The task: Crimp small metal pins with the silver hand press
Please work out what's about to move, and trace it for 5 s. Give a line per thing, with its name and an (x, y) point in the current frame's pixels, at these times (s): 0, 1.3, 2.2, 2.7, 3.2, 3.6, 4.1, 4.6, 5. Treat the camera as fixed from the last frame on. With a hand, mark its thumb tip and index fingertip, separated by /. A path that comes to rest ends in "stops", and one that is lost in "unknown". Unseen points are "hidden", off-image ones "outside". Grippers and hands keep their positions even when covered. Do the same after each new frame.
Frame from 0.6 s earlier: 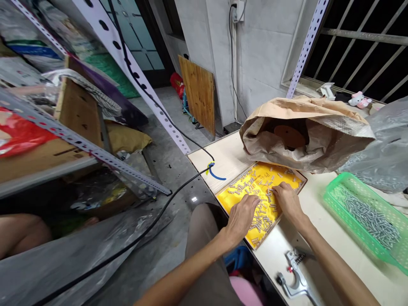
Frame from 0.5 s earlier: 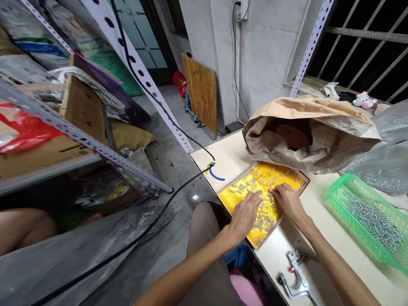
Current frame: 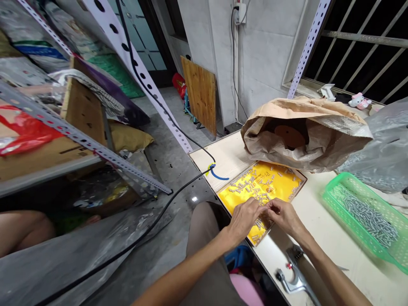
left hand: (263, 207)/(256, 211) (259, 197)/(258, 196) (266, 203)/(262, 206) (269, 204)/(267, 206) (260, 209)/(260, 210) (256, 205)/(251, 186) (255, 205)/(250, 187) (260, 197)/(264, 193) (260, 197)/(258, 203)
right hand: (266, 209)/(266, 213) (270, 200)/(268, 202) (283, 189)/(283, 189) (300, 186)/(298, 189) (290, 184)/(284, 184) (270, 174)/(261, 169) (277, 179)/(271, 180) (263, 198)/(265, 200) (259, 197)/(260, 202)

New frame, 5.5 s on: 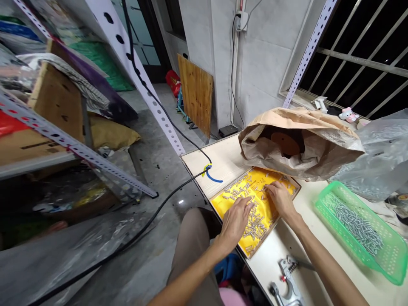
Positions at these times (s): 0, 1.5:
left hand: (251, 203)/(253, 203) (256, 210)/(254, 217)
right hand: (262, 190)/(263, 184) (281, 190)/(279, 192)

